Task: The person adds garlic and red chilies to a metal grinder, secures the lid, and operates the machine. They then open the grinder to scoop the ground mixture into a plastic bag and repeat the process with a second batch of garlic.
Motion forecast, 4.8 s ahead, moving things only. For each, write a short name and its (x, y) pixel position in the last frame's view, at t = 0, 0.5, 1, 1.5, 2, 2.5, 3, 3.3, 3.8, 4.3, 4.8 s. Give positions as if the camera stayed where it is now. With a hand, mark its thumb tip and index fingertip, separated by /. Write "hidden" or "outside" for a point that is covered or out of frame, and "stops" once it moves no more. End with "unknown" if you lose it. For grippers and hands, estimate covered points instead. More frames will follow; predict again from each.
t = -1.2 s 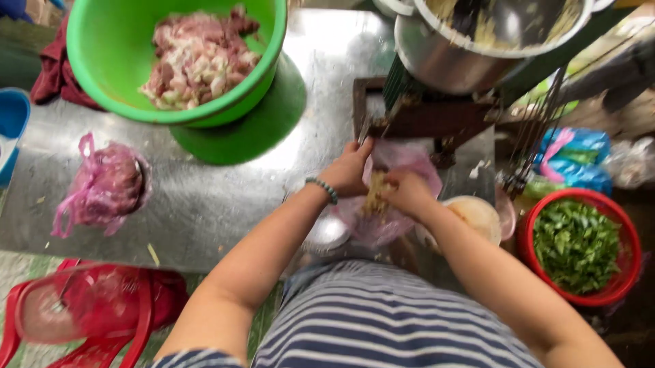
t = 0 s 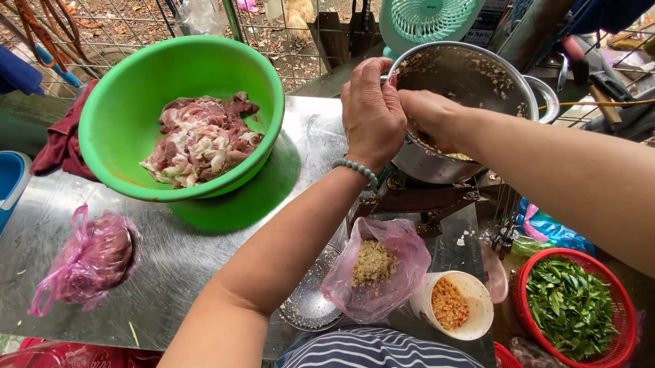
pink plastic bag of minced garlic: (376, 270) (376, 270) (384, 256) (378, 265) (382, 265) (394, 254) (394, 252) (389, 252) (388, 248) (372, 253) (367, 260)
handful of minced garlic: hidden (441, 97) (395, 195) (363, 262) hidden hidden hidden hidden hidden hidden hidden
handful of minced garlic: hidden hidden hidden hidden hidden hidden hidden (436, 165) (460, 152) (506, 145) hidden
black grinder blade: (444, 126) (444, 126) (444, 126) (444, 126) (444, 126) (444, 126) (447, 124) (454, 115) stops
left hand: (392, 80)/(388, 62) (371, 131)/(357, 115) (349, 256)/(339, 236) (347, 248)/(346, 246) (355, 242)/(351, 236) (372, 235)/(367, 234) (368, 228)/(365, 228) (366, 232)/(363, 232) (364, 235)/(361, 235) (335, 237)/(333, 239) (330, 251)/(328, 250)
right hand: (386, 100)/(388, 116) (446, 67)/(415, 82) unknown

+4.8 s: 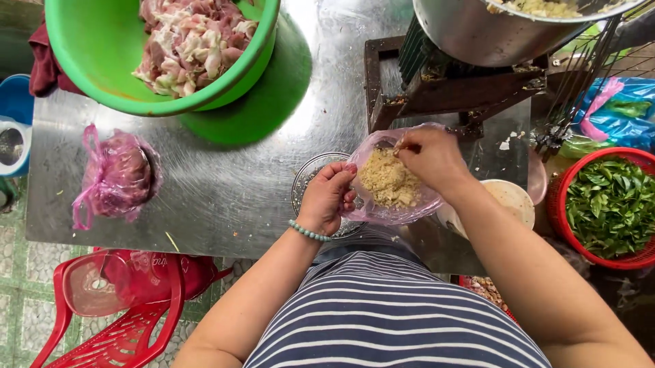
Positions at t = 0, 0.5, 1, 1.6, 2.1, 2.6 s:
pink plastic bag of minced garlic: (393, 178) (396, 171) (401, 164) (449, 189) (405, 181) (401, 173)
left hand: (352, 171)/(350, 170) (357, 191)/(344, 162) (336, 182)/(335, 191) (459, 133)/(465, 141) (426, 139)/(413, 139) (355, 108)/(346, 113)
right hand: (399, 153)/(400, 145) (435, 146)/(451, 128) (449, 127)/(444, 108) (538, 71)/(558, 64) (433, 112)/(443, 105) (476, 162)/(478, 155)

